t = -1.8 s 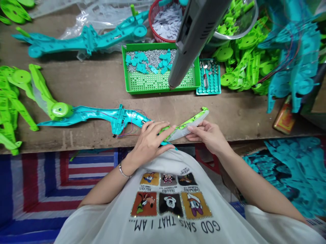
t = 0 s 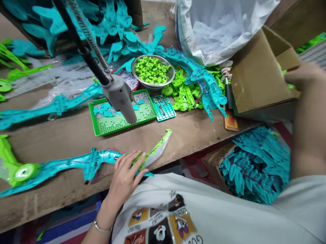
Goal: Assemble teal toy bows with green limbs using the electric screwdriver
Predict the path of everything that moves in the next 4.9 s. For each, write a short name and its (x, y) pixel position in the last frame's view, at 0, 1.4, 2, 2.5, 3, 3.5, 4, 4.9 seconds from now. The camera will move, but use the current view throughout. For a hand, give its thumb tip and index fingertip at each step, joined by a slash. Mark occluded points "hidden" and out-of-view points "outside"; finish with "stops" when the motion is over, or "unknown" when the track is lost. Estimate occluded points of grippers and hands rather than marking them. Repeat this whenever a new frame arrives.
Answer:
green limb cover with round end: hidden (321, 45) (296, 61) (306, 64) (242, 113) (159, 148) (157, 147) (156, 147)
left hand: (144, 168)/(146, 155) (137, 164)/(142, 154) (136, 165)/(140, 156) (136, 165)/(141, 155) (157, 166)/(153, 149) (151, 164)/(151, 153) (150, 162)/(151, 150) (151, 164)/(153, 151)
right hand: (282, 69)/(284, 65) outside (292, 51)/(297, 50) (294, 59)/(285, 70) (239, 103)/(215, 108) (177, 128)/(179, 126) (167, 131)/(170, 130) (165, 132)/(170, 130)

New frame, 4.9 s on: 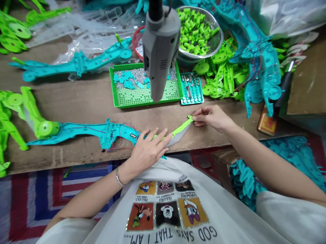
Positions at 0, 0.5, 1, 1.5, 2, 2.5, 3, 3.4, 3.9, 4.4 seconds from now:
green limb cover with round end: (175, 131) (168, 137) (170, 137) (177, 131) (178, 130) (181, 129) (179, 130) (171, 136) (168, 125) (168, 125)
grey electric screwdriver: (160, 53) (160, 53) (160, 53) (160, 53) (160, 53) (160, 53) (160, 53) (160, 53) (160, 53) (170, 57)
left hand: (166, 147)/(171, 136) (166, 147)/(171, 135) (162, 155)/(163, 141) (160, 153)/(159, 141) (156, 161)/(138, 144) (164, 161)/(140, 134) (164, 164)/(139, 134) (160, 156)/(160, 143) (156, 149)/(157, 140) (153, 144)/(151, 132)
right hand: (188, 118)/(193, 117) (163, 119)/(164, 120) (164, 120)/(165, 119) (155, 121)/(157, 119) (155, 121)/(159, 119) (144, 129)/(149, 125) (144, 128)/(146, 121) (163, 113)/(164, 112) (154, 102)/(173, 75) (139, 70)/(145, 68)

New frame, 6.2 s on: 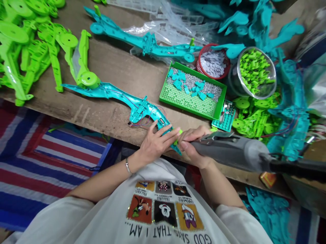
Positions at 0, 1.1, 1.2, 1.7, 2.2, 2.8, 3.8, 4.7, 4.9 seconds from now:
grey electric screwdriver: (232, 150) (259, 95) (274, 98) (278, 148) (270, 143) (272, 107) (322, 123) (277, 135) (287, 135)
left hand: (175, 145)/(179, 136) (178, 152)/(186, 138) (179, 156)/(187, 138) (179, 154)/(188, 138) (179, 154)/(187, 138) (179, 154)/(187, 138) (179, 157)/(186, 141) (179, 160)/(185, 143) (180, 162)/(185, 144)
right hand: (180, 146)/(184, 140) (224, 89)/(227, 88) (235, 89)/(237, 87) (225, 132)/(234, 127) (217, 135)/(222, 127) (239, 96)/(241, 97) (268, 107)/(269, 105) (235, 131)/(236, 128) (248, 129)/(258, 118)

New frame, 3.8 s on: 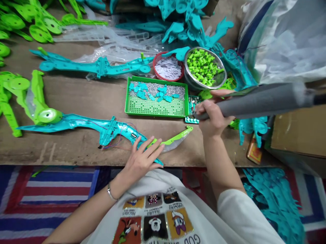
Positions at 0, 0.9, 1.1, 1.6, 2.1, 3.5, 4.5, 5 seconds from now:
teal toy bow body with wires: (108, 130) (108, 130) (108, 130) (109, 132) (139, 144) (145, 144) stops
green limb cover with round end: (173, 140) (173, 140) (173, 140) (170, 143) (187, 156) (200, 150) stops
grey electric screwdriver: (252, 101) (232, 119) (232, 120) (198, 89) (195, 84) stops
left hand: (163, 163)/(164, 146) (163, 167)/(164, 148) (165, 168)/(165, 149) (109, 153)/(105, 137) (141, 167)/(138, 149) (141, 169)/(145, 171) (149, 175)/(150, 171) (154, 144)/(153, 144)
right hand: (208, 100)/(212, 96) (198, 125)/(201, 121) (202, 122)/(207, 109) (169, 107)/(178, 97) (182, 128)/(194, 112) (159, 170)/(156, 170) (152, 161)/(149, 155) (152, 165)/(146, 161)

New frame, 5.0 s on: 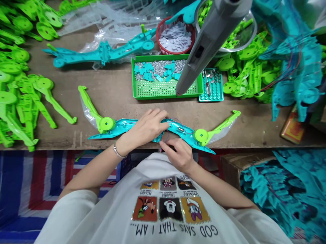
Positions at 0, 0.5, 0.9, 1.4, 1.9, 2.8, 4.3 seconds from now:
left hand: (166, 127)/(165, 127) (167, 128)/(171, 129) (161, 130)/(163, 132) (160, 131)/(160, 132) (162, 129)/(162, 131) (165, 128)/(172, 119) (166, 129)/(167, 132)
right hand: (165, 147)/(160, 143) (165, 145)/(157, 142) (165, 144)/(158, 142) (167, 131)/(165, 128) (166, 130)/(164, 127) (169, 130)/(171, 125) (168, 118)/(167, 115)

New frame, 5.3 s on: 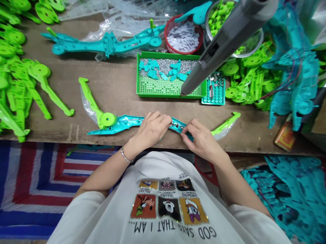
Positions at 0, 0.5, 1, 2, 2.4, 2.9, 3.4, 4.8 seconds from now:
left hand: (171, 124)/(168, 125) (172, 123)/(169, 124) (171, 124)/(168, 126) (168, 136)/(172, 126) (170, 138)/(172, 126) stops
right hand: (183, 134)/(183, 135) (183, 130)/(183, 131) (182, 121)/(178, 122) (171, 120)/(164, 116) (170, 120)/(168, 120) (169, 121)/(167, 121) (172, 120)/(168, 120) (168, 119)/(164, 120)

